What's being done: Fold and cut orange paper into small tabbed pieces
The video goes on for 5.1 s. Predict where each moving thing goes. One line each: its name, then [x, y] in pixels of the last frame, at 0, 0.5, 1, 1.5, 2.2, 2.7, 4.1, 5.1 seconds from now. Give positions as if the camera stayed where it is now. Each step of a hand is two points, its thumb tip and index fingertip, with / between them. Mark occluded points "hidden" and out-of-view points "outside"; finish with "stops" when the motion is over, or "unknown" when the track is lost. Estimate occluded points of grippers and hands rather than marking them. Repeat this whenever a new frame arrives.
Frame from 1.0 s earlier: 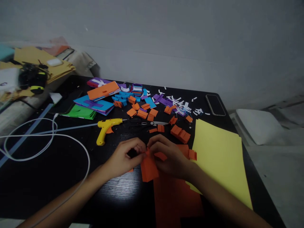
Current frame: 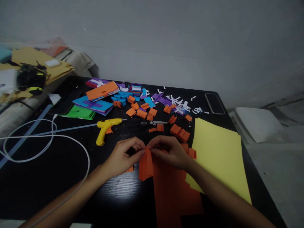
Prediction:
creased orange paper strip: [146, 165] [147, 166] [145, 165] [147, 167] [148, 162] [147, 165] [148, 166] [146, 171]
left hand: [143, 150]/[145, 150] [144, 151]/[148, 151] [145, 150]/[145, 150] [148, 157]/[145, 152] [146, 156]/[144, 151] [148, 159]/[144, 159] [142, 154]/[144, 159] [146, 159]/[143, 160]
right hand: [150, 151]/[149, 150] [148, 149]/[148, 146] [149, 151]/[147, 146] [154, 159]/[149, 155] [153, 157]/[148, 153] [151, 161]/[147, 155] [150, 160]/[147, 155] [148, 163]/[145, 157]

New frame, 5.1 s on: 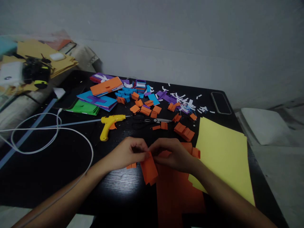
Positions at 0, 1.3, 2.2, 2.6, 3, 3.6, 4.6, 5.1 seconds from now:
creased orange paper strip: [149, 168] [143, 164] [150, 165] [151, 170] [151, 166] [150, 158] [149, 153] [150, 149]
left hand: [149, 156]/[146, 157] [147, 151]/[148, 155] [144, 154]/[147, 157] [144, 158]/[146, 160] [139, 151]/[151, 146] [151, 150]/[147, 148] [152, 146]/[145, 145] [151, 142]/[146, 141]
right hand: [152, 160]/[149, 154] [151, 159]/[148, 151] [154, 158]/[151, 153] [159, 163]/[149, 161] [154, 157]/[153, 156] [152, 150]/[153, 148] [151, 151]/[150, 140] [153, 145]/[153, 139]

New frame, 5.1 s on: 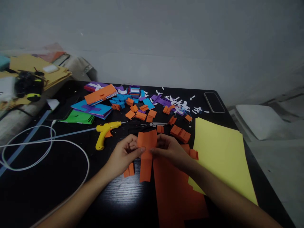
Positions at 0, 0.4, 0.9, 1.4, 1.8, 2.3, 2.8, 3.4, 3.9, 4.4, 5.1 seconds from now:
left hand: [147, 148]/[143, 147] [146, 148]/[141, 148] [145, 148]/[134, 151] [148, 152]/[136, 151] [148, 153]/[133, 151] [148, 152]/[143, 143] [147, 150]/[143, 142] [147, 149]/[143, 141] [147, 147]/[143, 137] [145, 145]/[144, 137] [146, 147]/[142, 132]
right hand: [149, 151]/[150, 144] [148, 156]/[148, 147] [149, 150]/[155, 150] [148, 152]/[152, 151] [149, 156]/[152, 151] [150, 154]/[151, 149] [152, 148]/[152, 143] [149, 154]/[151, 141] [149, 151]/[152, 139] [150, 150]/[151, 140] [150, 148]/[153, 137]

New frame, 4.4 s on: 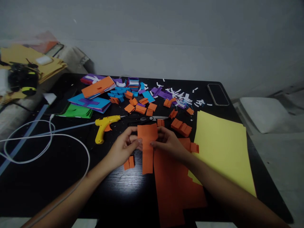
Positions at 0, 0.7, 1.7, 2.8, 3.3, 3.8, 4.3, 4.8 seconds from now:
creased orange paper strip: [148, 148] [150, 145] [147, 142] [145, 149] [146, 149] [146, 151] stops
left hand: [144, 139]/[143, 131] [146, 141]/[142, 126] [135, 137]/[137, 126] [142, 140]/[141, 141] [140, 141]/[142, 143] [140, 143]/[146, 145] [145, 143]/[144, 144] [145, 142]/[143, 146]
right hand: [149, 144]/[151, 133] [150, 142]/[153, 131] [150, 144]/[153, 137] [149, 146]/[150, 144] [149, 142]/[149, 142] [146, 149]/[146, 148] [146, 149]/[147, 149] [145, 153]/[147, 152]

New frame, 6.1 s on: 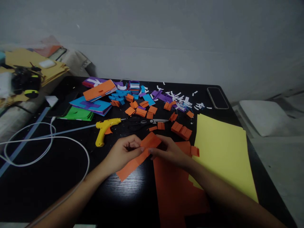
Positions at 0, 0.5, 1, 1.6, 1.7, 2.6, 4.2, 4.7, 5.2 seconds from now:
creased orange paper strip: [140, 156] [142, 157] [144, 154] [145, 153] [145, 153] [145, 153] [142, 154] stops
left hand: [146, 147]/[139, 151] [146, 150]/[145, 149] [144, 148]/[147, 149] [146, 149]/[144, 154] [145, 149]/[145, 153] [145, 145]/[141, 151] stops
right hand: [148, 151]/[148, 146] [149, 149]/[151, 145] [154, 145]/[149, 144] [147, 148]/[148, 147] [148, 146]/[149, 147] [149, 146]/[153, 142] [153, 156]/[149, 148] unknown

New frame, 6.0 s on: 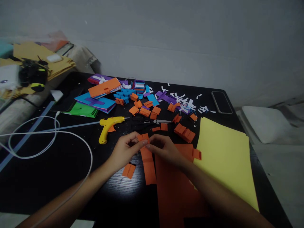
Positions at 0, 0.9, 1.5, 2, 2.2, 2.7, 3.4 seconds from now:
creased orange paper strip: [147, 158] [150, 158] [149, 152] [147, 149] [147, 151] stops
left hand: [148, 141]/[143, 146] [147, 140]/[141, 146] [148, 142]/[145, 143] [147, 140]/[144, 140] stops
right hand: [144, 146]/[148, 147] [144, 147]/[150, 152] [147, 142]/[149, 145] [148, 141]/[151, 140] [149, 141]/[152, 139] [152, 138]/[150, 139] [148, 142]/[149, 137]

